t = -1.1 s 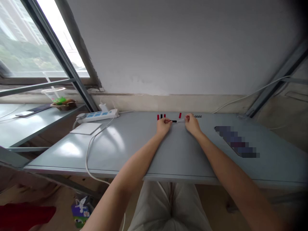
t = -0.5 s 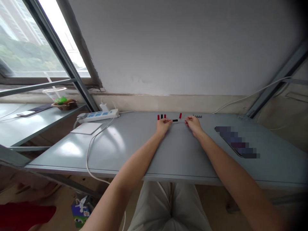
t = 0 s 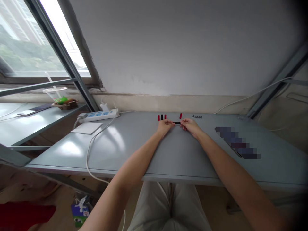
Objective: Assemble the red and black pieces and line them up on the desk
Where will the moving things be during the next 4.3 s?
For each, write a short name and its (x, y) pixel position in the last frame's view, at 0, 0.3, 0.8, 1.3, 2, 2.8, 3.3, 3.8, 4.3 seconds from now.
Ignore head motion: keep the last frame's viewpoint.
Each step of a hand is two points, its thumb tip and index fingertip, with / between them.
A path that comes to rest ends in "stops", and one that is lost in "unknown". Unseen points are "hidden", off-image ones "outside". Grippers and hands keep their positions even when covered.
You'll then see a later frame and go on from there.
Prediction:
small black piece: (177, 123) (176, 121) (176, 123) (171, 117) stops
small red piece: (181, 116) (181, 116) (181, 116) (181, 116) (181, 116) (181, 115) (181, 119) (176, 125) (175, 122)
left hand: (176, 124)/(174, 124) (174, 121)/(173, 121) (175, 120)/(174, 120) (161, 117)/(163, 118) (166, 118)/(167, 120) (172, 122)/(173, 125) (173, 122)/(174, 124) (175, 126)/(176, 124) (173, 123)/(174, 121)
right hand: (180, 122)/(181, 123) (179, 123)/(179, 123) (176, 127)/(175, 126) (170, 122)/(170, 121) (172, 121)/(174, 121) (179, 119)/(182, 118) (179, 122)/(179, 121) (177, 127)/(177, 128) (178, 125)/(178, 125)

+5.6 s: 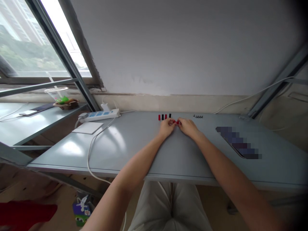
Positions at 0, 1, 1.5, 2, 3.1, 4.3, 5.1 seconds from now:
left hand: (176, 123)/(175, 122) (167, 119)/(169, 120) (172, 127)/(171, 129) (173, 128)/(172, 129) (173, 128)/(171, 129) (172, 128)/(171, 129) (175, 124)/(176, 125)
right hand: (179, 124)/(177, 123) (173, 121)/(174, 120) (177, 126)/(176, 123) (178, 128)/(175, 124) (178, 128)/(175, 124) (173, 121)/(174, 120) (180, 127)/(180, 128)

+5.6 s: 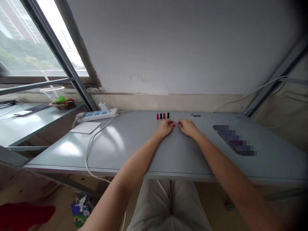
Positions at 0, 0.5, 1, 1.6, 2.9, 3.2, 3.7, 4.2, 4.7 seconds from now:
small black piece: (168, 116) (168, 116) (168, 116) (168, 116) (168, 116) (168, 116) (171, 118) (173, 120) (173, 120)
small red piece: (173, 124) (175, 125) (176, 120) (176, 114) stops
left hand: (173, 124)/(173, 124) (176, 126)/(175, 126) (174, 123)/(173, 122) (174, 125)/(174, 127) (173, 125)/(173, 124) (171, 124)/(168, 111) (169, 119)/(170, 113) (170, 120)/(172, 118) (171, 120)/(171, 119)
right hand: (179, 126)/(178, 125) (175, 128)/(175, 128) (176, 123)/(177, 124) (176, 117)/(177, 117) (180, 121)/(181, 122) (181, 123)/(181, 124) (179, 123)/(179, 125) (178, 119)/(177, 123) (177, 120)/(177, 122)

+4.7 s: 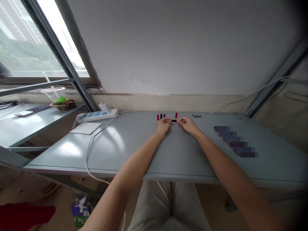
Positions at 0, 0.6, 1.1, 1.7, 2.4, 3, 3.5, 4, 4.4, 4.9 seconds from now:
small red piece: (165, 116) (165, 116) (165, 116) (165, 116) (165, 116) (165, 116) (165, 116) (170, 119) (174, 122) (172, 122)
small black piece: (174, 121) (172, 121) (174, 124) (183, 118) (176, 116) stops
left hand: (171, 121)/(171, 120) (169, 120)/(170, 120) (176, 125)/(175, 123) (172, 124)/(173, 124) (174, 126)/(176, 127) (175, 128)/(176, 128) (168, 125)/(165, 112) (166, 120)/(167, 118) (171, 121)/(172, 120) (173, 122)/(174, 122)

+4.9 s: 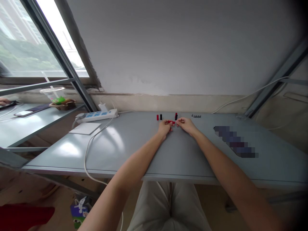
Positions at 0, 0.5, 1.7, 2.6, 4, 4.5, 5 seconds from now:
small black piece: (161, 117) (161, 117) (161, 117) hidden (170, 121) (170, 122) (173, 123)
left hand: (172, 123)/(173, 122) (172, 121)/(173, 121) (175, 121)/(175, 121) (162, 124)/(160, 112) (167, 122)/(168, 120) (167, 121)/(168, 120) (171, 122)/(171, 122)
right hand: (176, 121)/(176, 123) (181, 125)/(180, 123) (179, 122)/(180, 122) (179, 122)/(180, 122) (175, 124)/(175, 122) (180, 126)/(179, 124) (181, 124)/(182, 125)

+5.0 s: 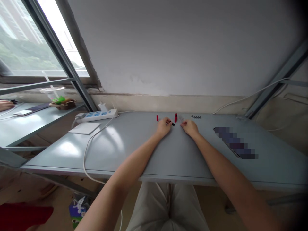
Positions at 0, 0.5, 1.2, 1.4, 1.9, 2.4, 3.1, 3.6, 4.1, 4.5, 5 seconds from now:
small red piece: (157, 118) (157, 118) (157, 118) (157, 118) (161, 120) (164, 121) (168, 123) (167, 122) (166, 122) (173, 124) (175, 124)
left hand: (171, 123)/(171, 123) (176, 120)/(175, 121) (178, 124)/(174, 124) (176, 124)/(173, 122) (159, 119)/(160, 115) (163, 120)/(165, 120) (166, 120)/(168, 121) (170, 123)/(170, 122) (170, 123)/(169, 123) (176, 126)/(174, 126) (176, 127)/(175, 128)
right hand: (181, 125)/(182, 125) (180, 124)/(181, 125) (180, 125)/(181, 125) (180, 124)/(181, 124) (180, 125)/(181, 124) (179, 124)/(181, 127) (173, 123)/(172, 123) (174, 127)/(173, 125) (182, 127)/(181, 126) stops

